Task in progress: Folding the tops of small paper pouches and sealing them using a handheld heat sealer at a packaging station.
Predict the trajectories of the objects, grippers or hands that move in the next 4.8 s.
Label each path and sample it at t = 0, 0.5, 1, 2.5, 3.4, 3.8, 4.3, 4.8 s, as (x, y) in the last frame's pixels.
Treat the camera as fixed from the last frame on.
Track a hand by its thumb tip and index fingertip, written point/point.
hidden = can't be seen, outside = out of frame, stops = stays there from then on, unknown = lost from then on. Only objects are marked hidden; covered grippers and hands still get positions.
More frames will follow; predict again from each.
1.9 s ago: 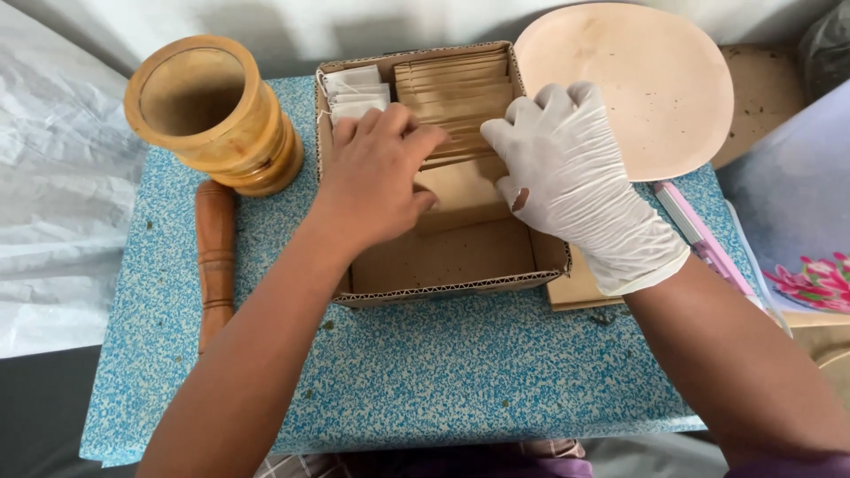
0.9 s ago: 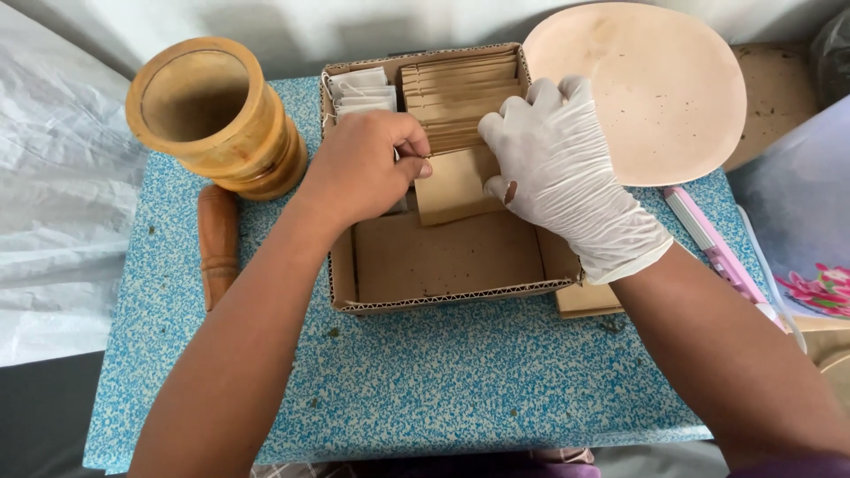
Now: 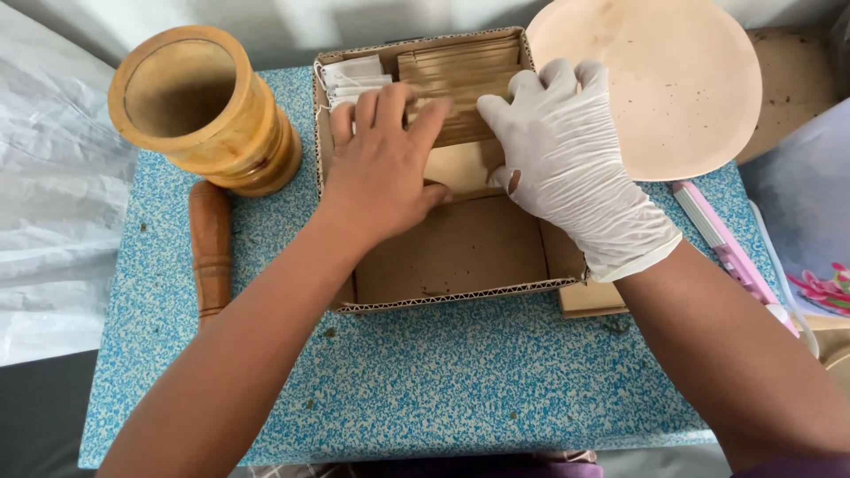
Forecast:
left hand: (448, 197)/(440, 109) (433, 181)/(426, 152) (417, 159)/(412, 155) (442, 206)/(409, 104) (440, 198)/(430, 103) (434, 195)/(429, 106) (434, 197)/(424, 115) (444, 196)/(394, 102)
right hand: (506, 171)/(513, 125) (497, 173)/(489, 125) (481, 136)/(482, 137) (452, 197)/(439, 121) (484, 195)/(494, 123) (490, 179)/(503, 135) (486, 189)/(503, 130) (477, 199)/(473, 119)

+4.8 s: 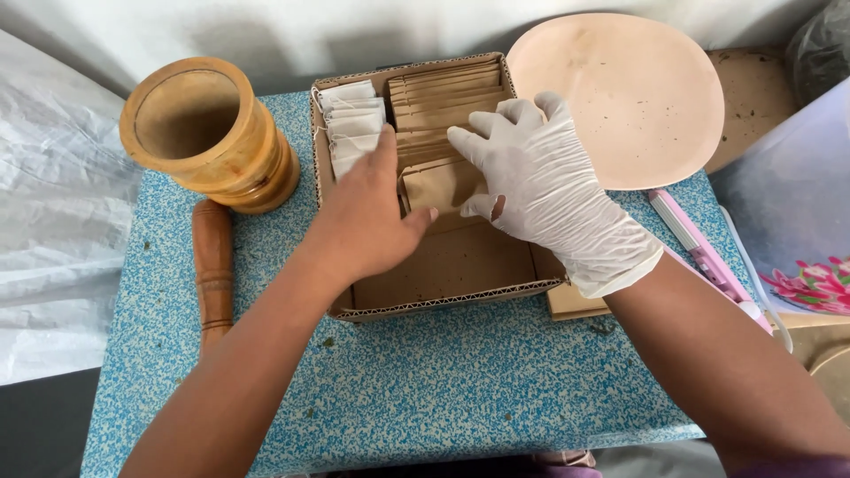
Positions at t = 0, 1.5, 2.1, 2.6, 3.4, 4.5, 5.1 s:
bunch of brown paper pouches: (441, 186) (441, 185) (443, 183) (448, 182) (444, 187) (441, 207) (445, 212)
white tea bag: (348, 162) (348, 162) (348, 162) (348, 162) (348, 162) (375, 182) (376, 182)
left hand: (435, 209)/(386, 124) (413, 72)/(406, 71) (414, 52)/(412, 53) (441, 83)/(392, 87) (478, 217)/(419, 137) (359, 193)/(352, 161) (338, 176)/(349, 170)
right hand: (466, 211)/(460, 138) (459, 202)/(475, 151) (457, 199)/(481, 151) (458, 199)/(481, 151) (455, 206)/(476, 145) (407, 176)/(379, 139) (423, 190)/(416, 143)

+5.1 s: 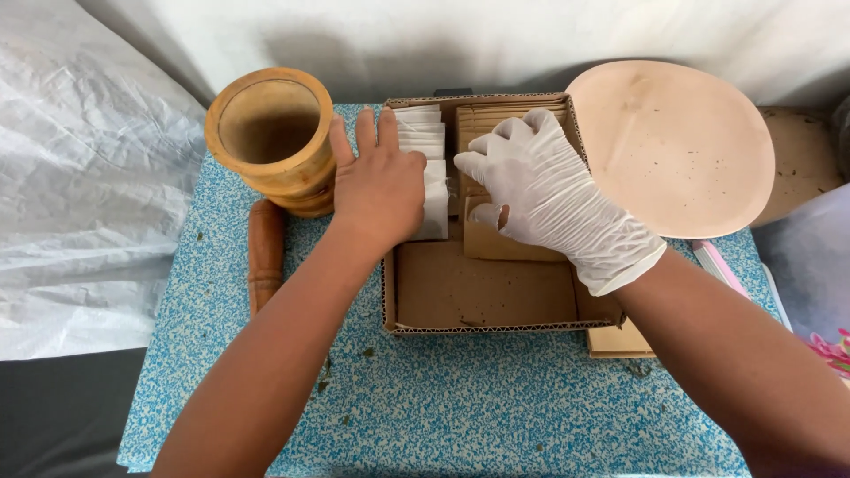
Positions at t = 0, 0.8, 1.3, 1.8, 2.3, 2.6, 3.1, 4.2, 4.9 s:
bunch of brown paper pouches: (497, 239) (575, 235) stops
white tea bag: (434, 203) (479, 215) (518, 229) (512, 235) (512, 235) (522, 234) (539, 237) stops
pink handheld heat sealer: (720, 270) (720, 270) (720, 270) (720, 270) (720, 270) (720, 270) (720, 270) (720, 270) (757, 284)
left hand: (397, 193)/(406, 188) (469, 230)/(464, 178) (500, 232)/(501, 197) (494, 228)/(498, 205) (494, 232)/(488, 204) (574, 279)/(563, 167) (630, 291)/(619, 183) (634, 308)/(620, 279) (677, 337)/(664, 273)
right hand: (477, 215)/(476, 170) (510, 206)/(478, 186) (559, 230)/(515, 163) (562, 205)/(523, 147) (540, 216)/(520, 154) (561, 229)/(528, 180) (600, 223)/(581, 206) (649, 273)/(665, 243) (690, 257)/(700, 233)

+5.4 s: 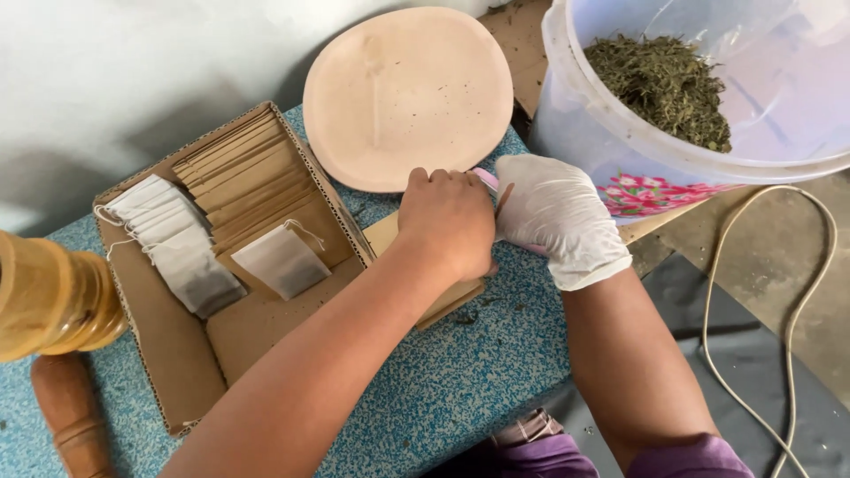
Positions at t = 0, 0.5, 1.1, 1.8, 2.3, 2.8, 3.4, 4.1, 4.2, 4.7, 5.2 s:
white tea bag: (282, 262) (282, 262) (282, 262) (278, 266) (237, 259) (221, 266) (218, 259) (234, 260) (234, 262) (236, 267) (240, 268)
pink handheld heat sealer: (505, 206) (490, 186) (150, 214) outside outside outside outside outside outside outside outside
left hand: (491, 261)/(467, 187) (455, 206)/(456, 158) (284, 224)/(236, 130) (243, 266)/(224, 255) (194, 257)/(179, 266) (179, 253)/(133, 271) (175, 260)/(117, 278) (201, 257)/(149, 255) (207, 264)/(152, 253) (200, 259)/(156, 256) (201, 266)/(153, 232)
right hand: (483, 193)/(496, 187) (456, 203)/(460, 181) (302, 176)/(280, 133) (221, 235)/(190, 188) (226, 219)/(198, 176) (227, 224)/(196, 185) (228, 224)/(173, 184) (230, 244)/(193, 200) (232, 245)/(192, 202) (239, 253)/(206, 211) (237, 255)/(201, 209)

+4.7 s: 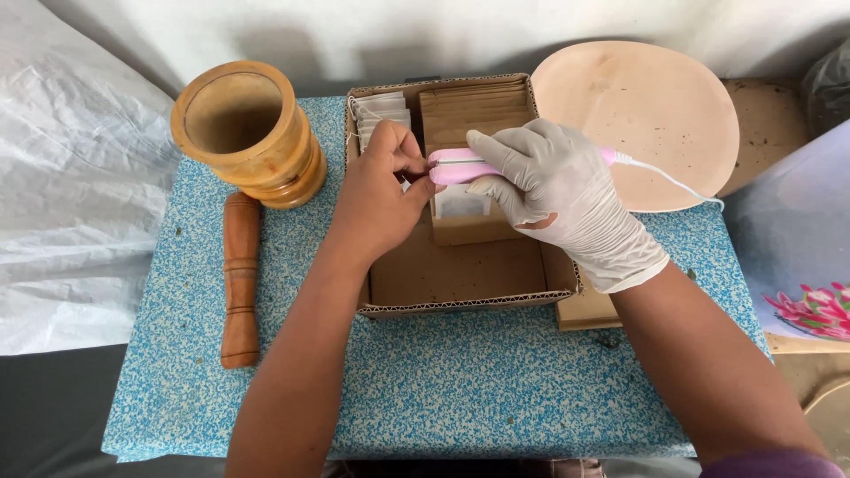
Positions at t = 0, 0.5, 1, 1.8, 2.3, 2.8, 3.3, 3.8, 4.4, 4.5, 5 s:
white tea bag: (461, 198) (462, 200) (446, 193) (442, 176) (445, 184) stops
pink handheld heat sealer: (471, 165) (470, 163) (475, 155) (475, 135) (476, 150) (474, 151) (486, 153) (475, 149) (462, 150) (464, 151) (472, 151)
left hand: (442, 178)/(414, 158) (463, 184)/(436, 138) (448, 170)/(434, 148) (441, 147)/(431, 114) (449, 163)/(438, 128) (445, 157)/(437, 150) stops
right hand: (475, 187)/(471, 140) (473, 188)/(472, 137) (473, 171)/(489, 125) (469, 154)/(498, 126) (472, 168)/(495, 141) (470, 163)/(494, 138) (484, 157)/(498, 88) (494, 159)/(488, 157) (494, 158)/(473, 138) (491, 159)/(473, 132) (475, 155)/(479, 132)

